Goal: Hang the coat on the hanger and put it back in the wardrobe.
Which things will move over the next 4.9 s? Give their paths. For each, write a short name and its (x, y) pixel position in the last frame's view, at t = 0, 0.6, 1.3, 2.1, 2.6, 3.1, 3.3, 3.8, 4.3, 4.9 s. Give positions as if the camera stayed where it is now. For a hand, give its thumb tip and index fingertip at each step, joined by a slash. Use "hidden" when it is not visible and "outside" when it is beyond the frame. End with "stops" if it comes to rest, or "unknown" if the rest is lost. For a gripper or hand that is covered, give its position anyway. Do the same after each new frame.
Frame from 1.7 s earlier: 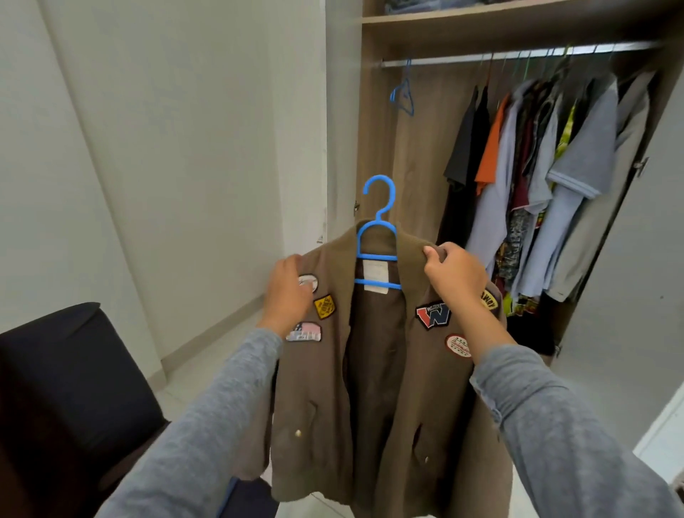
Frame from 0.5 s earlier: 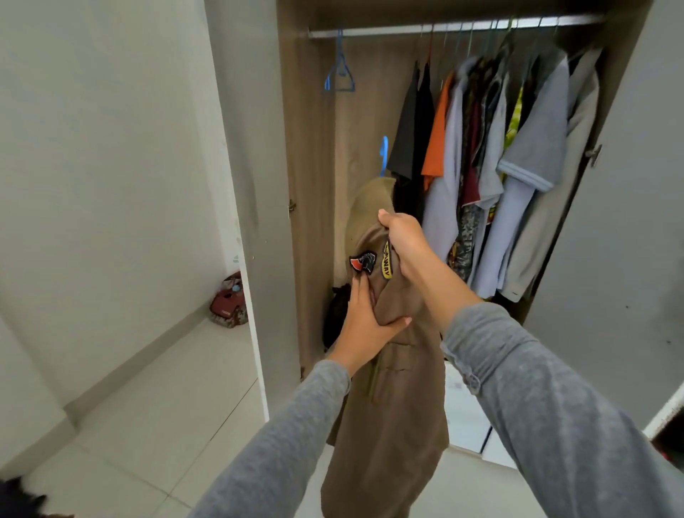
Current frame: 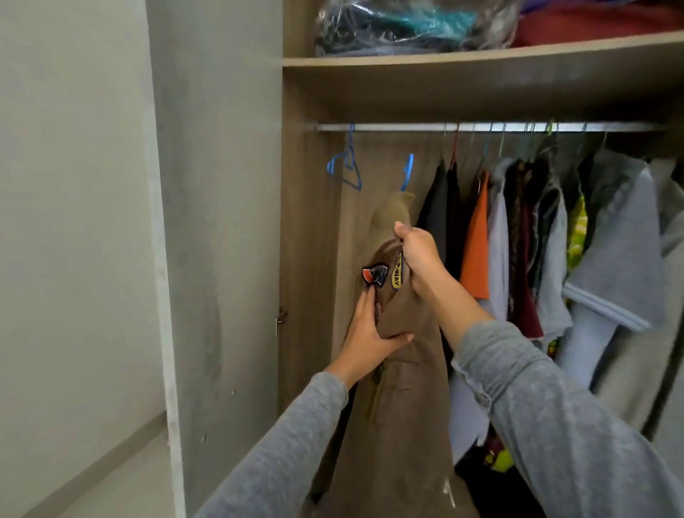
tan jacket with patches: (398, 385) (380, 273) (388, 259) (389, 271) (381, 280) stops
blue plastic hanger: (406, 184) (393, 131) (393, 142) stops
blue plastic hanger: (347, 163) (347, 163) (347, 163) (349, 166) (350, 166) (353, 157) (355, 165) (364, 212) (383, 281) (395, 514)
left hand: (415, 336)/(371, 283) (390, 236)/(365, 205) (401, 228)/(383, 204) (391, 245)/(384, 230) (375, 248)/(372, 245) (370, 255)/(371, 249) (367, 264)/(367, 258) (364, 319)/(363, 317) (339, 308)/(329, 290) outside/(331, 516)
right hand: (391, 225)/(387, 237) (381, 160)/(379, 167) (386, 168)/(384, 173) (353, 150)/(360, 155) (341, 166)/(341, 166) (355, 164)/(351, 164) (362, 173)/(356, 175) (379, 230)/(381, 235) (424, 299)/(428, 304) outside

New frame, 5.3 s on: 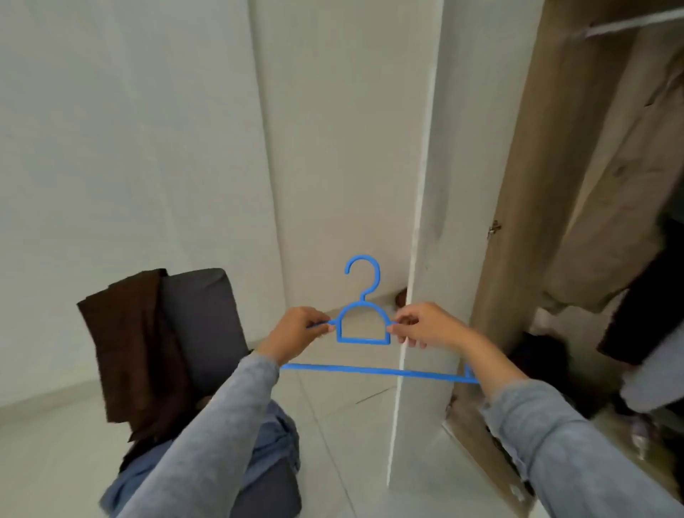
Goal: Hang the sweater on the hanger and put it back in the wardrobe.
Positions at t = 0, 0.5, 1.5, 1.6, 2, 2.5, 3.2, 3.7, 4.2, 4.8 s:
blue plastic hanger: (363, 325) (132, 323) (159, 261) (161, 264) (165, 278) (156, 282) (161, 300) (155, 299) (163, 297) (157, 294)
left hand: (329, 328)/(326, 331) (92, 331)/(94, 333) (105, 299)/(86, 302) (119, 294)/(91, 300) (124, 307)/(123, 308) (158, 343)/(156, 343) (93, 300)/(86, 304) (124, 324)/(114, 323) (83, 301)/(72, 306) (75, 274)/(76, 286)
right hand: (387, 329)/(394, 337) (131, 313)/(136, 325) (157, 246)/(155, 252) (160, 250)/(157, 255) (163, 264)/(159, 267) (134, 289)/(148, 285) (140, 299)/(144, 300) (118, 297)/(133, 304) (136, 297)/(141, 297) (132, 296)/(134, 292)

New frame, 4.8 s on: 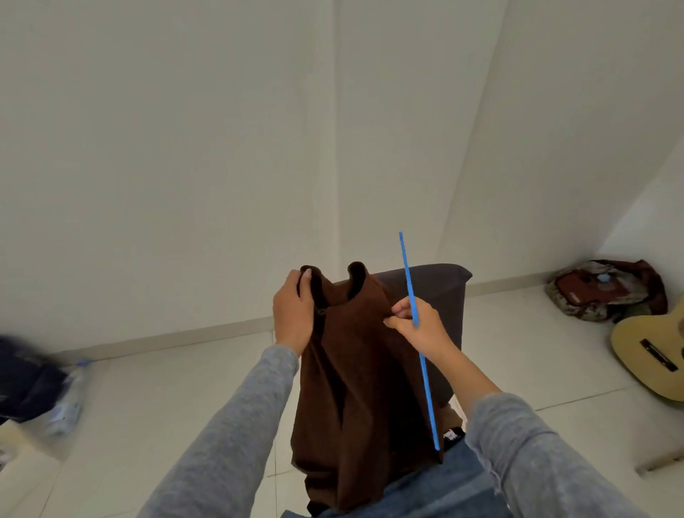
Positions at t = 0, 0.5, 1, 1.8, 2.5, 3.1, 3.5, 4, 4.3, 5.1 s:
blue plastic hanger: (415, 315) (458, 220) (481, 88) (401, 217) (396, 219) (403, 254) (396, 266) (414, 295) (480, 305) hidden
dark brown sweater: (358, 390) (383, 374) (386, 347) (340, 338) (342, 350) (346, 379) (360, 391) (365, 397) (401, 410) outside
left hand: (306, 271)/(309, 292) (365, 216)/(353, 234) (400, 209)/(389, 231) (289, 124)/(294, 147) (273, 115)/(278, 127) (264, 197)/(267, 214) (305, 201)/(302, 216) (330, 290)/(320, 270) (332, 306)/(322, 302) outside
right hand: (384, 317)/(392, 314) (484, 179)/(473, 205) (542, 30)/(513, 60) (427, 179)/(421, 209) (427, 185)/(407, 209) (413, 234)/(417, 266) (383, 252)/(395, 275) (409, 251)/(412, 282) (474, 266)/(489, 293) unknown

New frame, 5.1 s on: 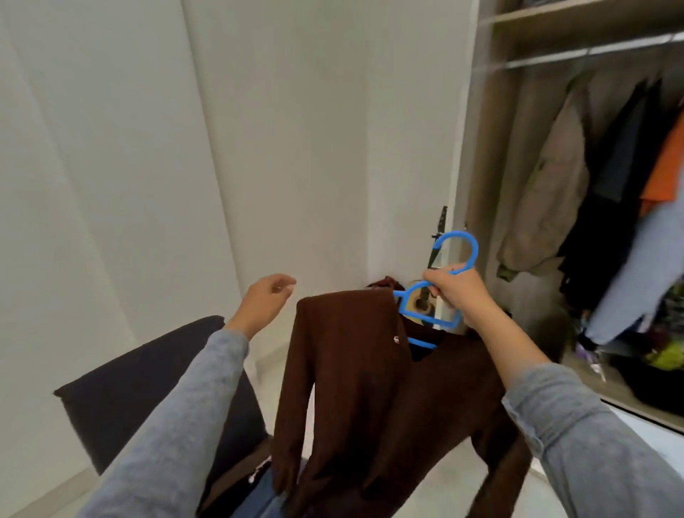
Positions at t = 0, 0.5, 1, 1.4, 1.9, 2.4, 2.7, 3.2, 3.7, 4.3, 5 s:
blue plastic hanger: (427, 304) (679, 355) outside outside (621, 294) (624, 295) (603, 281) (647, 341) (680, 365) outside outside
dark brown sweater: (385, 411) (599, 482) (638, 510) (608, 485) (571, 449) (580, 455) (571, 455) (565, 477) (584, 500) outside (649, 502)
left hand: (292, 288)/(298, 287) (496, 320)/(497, 320) (565, 318)/(560, 319) (564, 323)/(544, 328) (516, 282)/(511, 290) (524, 281)/(516, 288) (508, 275)/(504, 281) (539, 307)/(535, 309) (546, 332)/(552, 317) (507, 342)/(504, 329) (577, 324)/(553, 334)
right hand: (427, 277)/(439, 292) (621, 303)/(641, 324) outside (621, 290)/(637, 316) outside outside outside outside outside/(663, 283) outside outside

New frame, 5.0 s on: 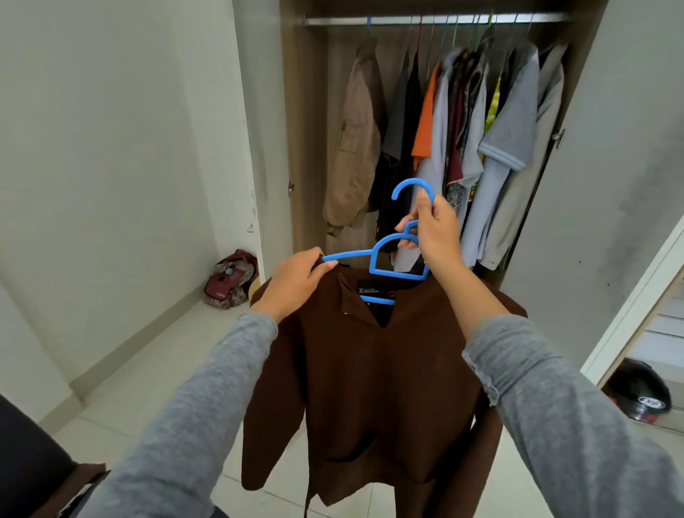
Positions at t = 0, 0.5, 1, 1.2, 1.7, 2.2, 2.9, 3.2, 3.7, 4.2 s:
blue plastic hanger: (398, 257) (399, 220) (353, 168) (336, 136) (324, 66) (336, 36) (336, 48) stops
dark brown sweater: (379, 385) (372, 333) (348, 251) (335, 215) (321, 161) (328, 138) (330, 128) (332, 128) (329, 148) (329, 148)
left hand: (333, 259)/(319, 271) (345, 213)/(340, 215) (374, 254)/(355, 225) (369, 231)/(347, 201) (334, 145)/(317, 138) (333, 106)/(332, 100) (330, 105)/(330, 102) (331, 120)/(331, 115) (323, 146)/(324, 139) (382, 142)/(387, 136)
right hand: (421, 192)/(413, 212) (430, 235)/(438, 250) (372, 178)/(379, 190) (350, 150)/(356, 160) (327, 78)/(327, 85) (334, 45)/(333, 49) (331, 56)/(333, 59) (328, 69)/(333, 66) (336, 115)/(338, 107) (425, 139)/(430, 134)

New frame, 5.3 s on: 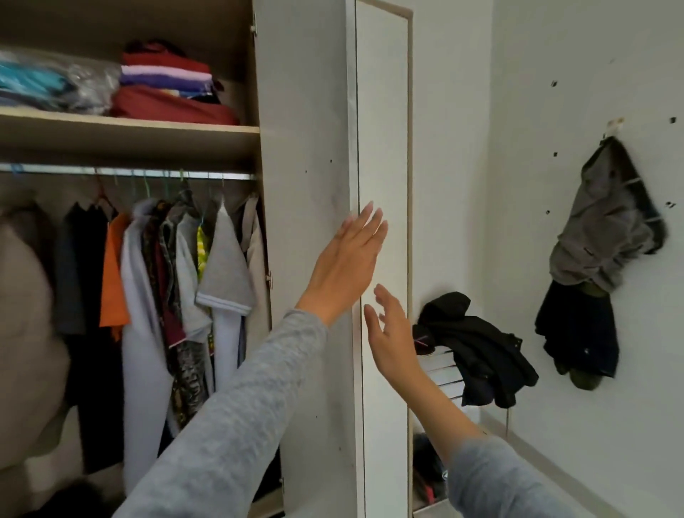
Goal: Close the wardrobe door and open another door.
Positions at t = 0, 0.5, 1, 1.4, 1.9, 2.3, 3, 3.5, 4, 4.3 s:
mirrored wardrobe door: (310, 256) (293, 285) (205, 281) (172, 268) (174, 255) (189, 252) (195, 248) (161, 249) hidden hidden
left hand: (368, 248)/(377, 220) (317, 256)/(316, 221) (162, 270)/(152, 227) (83, 281)/(70, 246) (85, 286)/(68, 258) (108, 285)/(91, 260) (114, 291)/(97, 273) outside outside outside
right hand: (365, 305)/(373, 284) (310, 340)/(322, 308) (157, 358)/(174, 312) (128, 340)/(118, 306) (139, 285)/(142, 261) (163, 288)/(158, 265) (162, 290)/(162, 268) (82, 305)/(83, 278) outside outside

